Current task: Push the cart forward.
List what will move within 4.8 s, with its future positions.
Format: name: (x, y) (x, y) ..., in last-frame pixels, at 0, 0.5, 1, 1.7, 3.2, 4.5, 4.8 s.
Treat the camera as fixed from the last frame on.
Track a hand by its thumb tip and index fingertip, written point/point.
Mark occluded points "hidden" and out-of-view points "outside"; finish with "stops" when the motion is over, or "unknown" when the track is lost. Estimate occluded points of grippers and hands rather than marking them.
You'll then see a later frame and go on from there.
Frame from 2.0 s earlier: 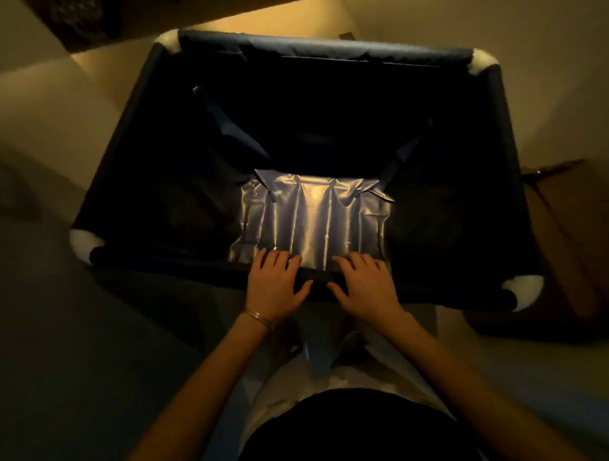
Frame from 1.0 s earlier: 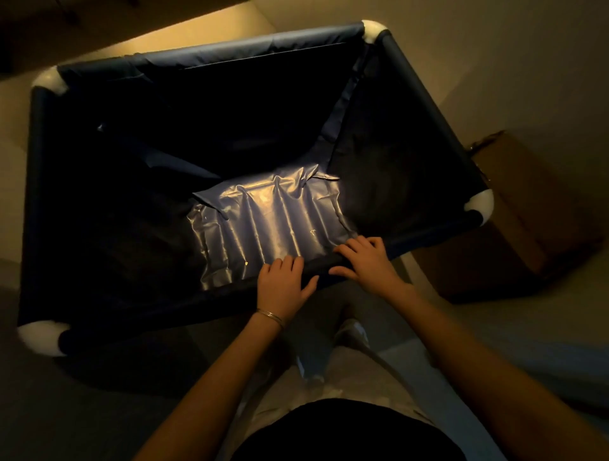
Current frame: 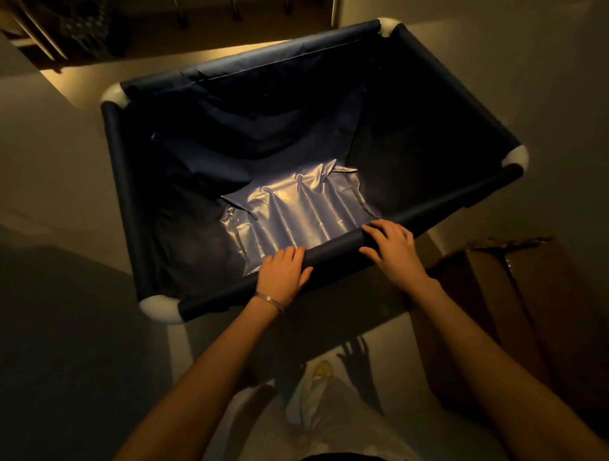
navy fabric laundry cart: (290, 160) (300, 129) (297, 98) (283, 101) (181, 175) (274, 92) (290, 67)
left hand: (309, 265)/(299, 250) (251, 246)/(243, 245) (250, 216)/(251, 206) (261, 231)/(259, 217) (168, 331)/(167, 307) (251, 204)/(247, 198) (277, 173)/(267, 173)
right hand: (363, 247)/(367, 226) (305, 254)/(313, 242) (259, 245)/(280, 237) (283, 259)/(296, 246) (185, 332)/(224, 324) (275, 217)/(291, 208) (297, 183)/(310, 176)

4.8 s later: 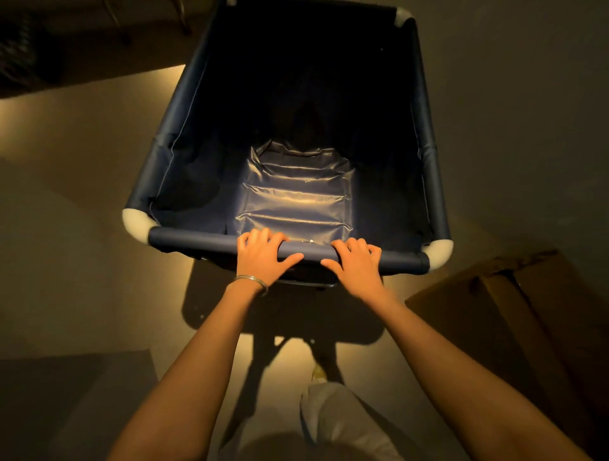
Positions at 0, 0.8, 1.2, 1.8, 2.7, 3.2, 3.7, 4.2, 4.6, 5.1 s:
navy fabric laundry cart: (300, 128) (276, 53) (257, 16) outside (257, 9) (299, 28) (302, 16) outside outside outside
left hand: (301, 253)/(283, 245) (309, 155)/(295, 152) (302, 111)/(287, 111) (290, 63)/(276, 74) (333, 76)/(320, 82) (382, 95)/(369, 104) (370, 88)/(352, 94) (316, 58)/(299, 63) (280, 32)/(264, 39) (244, 7)/(230, 15)
right hand: (323, 257)/(333, 244) (330, 153)/(334, 147) (319, 108)/(322, 104) (307, 50)/(306, 60) (344, 57)/(336, 62) (394, 76)/(381, 81) (383, 75)/(373, 79) (327, 52)/(323, 49) (292, 23)/(293, 27) outside/(253, 1)

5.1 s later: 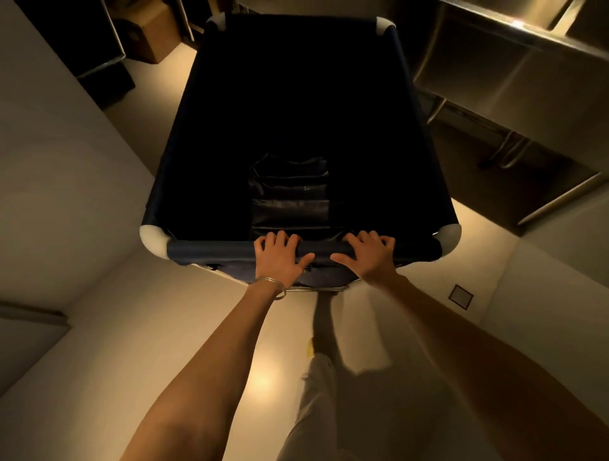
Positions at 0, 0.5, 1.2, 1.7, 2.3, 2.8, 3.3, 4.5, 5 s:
navy fabric laundry cart: (300, 143) (281, 91) (279, 114) (330, 154) (350, 153) (323, 110) (300, 74) (236, 23) (197, 7)
left hand: (310, 251)/(295, 238) (319, 188)/(304, 182) (350, 198)/(336, 192) (401, 254)/(382, 243) (398, 264)/(380, 252) (359, 214)/(346, 206) (332, 169)/(320, 162) (290, 86)/(279, 83) (260, 65)/(248, 64)
right hand: (333, 246)/(350, 246) (339, 179)/(353, 182) (372, 187)/(373, 180) (427, 237)/(420, 230) (423, 253)/(425, 244) (389, 202)/(381, 193) (356, 157)/(357, 155) (304, 77)/(300, 74) (274, 61)/(272, 56)

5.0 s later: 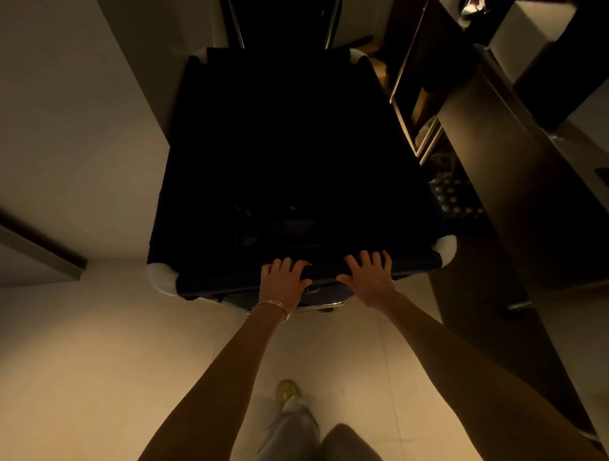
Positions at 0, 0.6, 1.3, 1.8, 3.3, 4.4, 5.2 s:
navy fabric laundry cart: (290, 166) (294, 117) (290, 77) (282, 57) (276, 27) (290, 28) (294, 28)
left hand: (309, 276)/(302, 258) (297, 208)/(293, 196) (291, 155)/(287, 146) (277, 128)/(270, 122) (268, 96)/(263, 91) (311, 96)/(302, 92) (313, 96)/(308, 91)
right hand: (338, 277)/(350, 262) (323, 208)/(333, 201) (312, 151)/(322, 149) (306, 131)/(315, 122) (296, 99)/(308, 102) (340, 87)/(346, 90) (342, 74)/(341, 91)

